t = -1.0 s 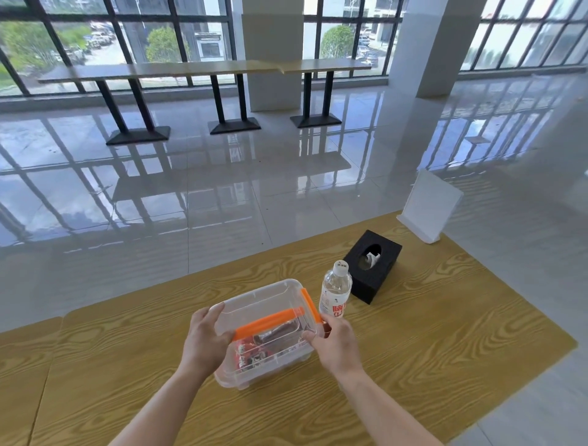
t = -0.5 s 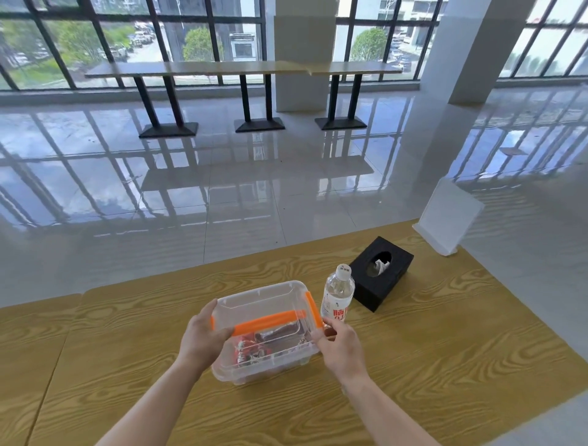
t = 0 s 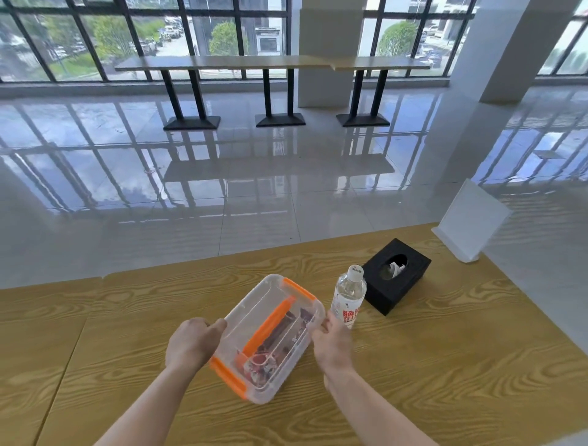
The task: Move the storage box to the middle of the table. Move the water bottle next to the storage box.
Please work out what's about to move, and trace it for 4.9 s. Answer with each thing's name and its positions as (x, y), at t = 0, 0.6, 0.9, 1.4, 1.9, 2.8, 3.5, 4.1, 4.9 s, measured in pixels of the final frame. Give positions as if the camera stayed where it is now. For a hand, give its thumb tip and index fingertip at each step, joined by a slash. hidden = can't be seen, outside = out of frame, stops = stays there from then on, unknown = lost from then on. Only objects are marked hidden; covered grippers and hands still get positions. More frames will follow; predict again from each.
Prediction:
clear storage box with orange handle: (267, 337) (276, 317) (279, 315) (285, 330) (290, 350) (290, 354) (285, 346) stops
clear water bottle: (348, 297) (348, 297) (348, 297) (348, 297) (348, 297) (348, 297) (348, 297) (349, 309) (354, 330)
left hand: (222, 321)/(212, 343) (249, 321)/(250, 326) (252, 318)/(255, 320) (259, 328)/(248, 320) (259, 357)/(248, 333) (265, 363)/(254, 327) (294, 334)/(286, 310) (312, 346)/(288, 313) (305, 344)/(285, 311)
right hand: (309, 324)/(307, 313) (302, 319)/(299, 309) (310, 327)/(311, 309) (320, 330)/(328, 313) (325, 350)/(319, 346) (324, 352)/(323, 339) (364, 324)/(373, 302) (341, 311)/(354, 287) (345, 346)/(364, 292)

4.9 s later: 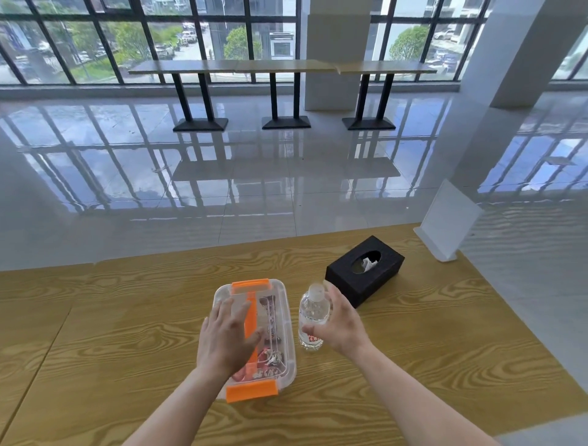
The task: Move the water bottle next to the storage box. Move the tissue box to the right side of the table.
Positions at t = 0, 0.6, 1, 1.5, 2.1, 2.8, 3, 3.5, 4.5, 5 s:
black tissue box: (365, 269) (365, 269) (365, 269) (370, 266) (372, 264) (392, 249) (392, 248) (392, 245) stops
left hand: (263, 327)/(249, 297) (294, 269)/(286, 244) (368, 227)/(357, 205) (362, 268)/(334, 258) (360, 266)/(338, 255) (386, 265)/(370, 241) (383, 263)/(373, 241) (385, 260)/(368, 237) stops
right hand: (299, 330)/(325, 282) (347, 296)/(353, 277) (387, 266)/(388, 252) (394, 259)/(392, 242) (401, 260)/(400, 252) (420, 250)/(423, 241) (420, 249)/(423, 240) (420, 245)/(427, 235) stops

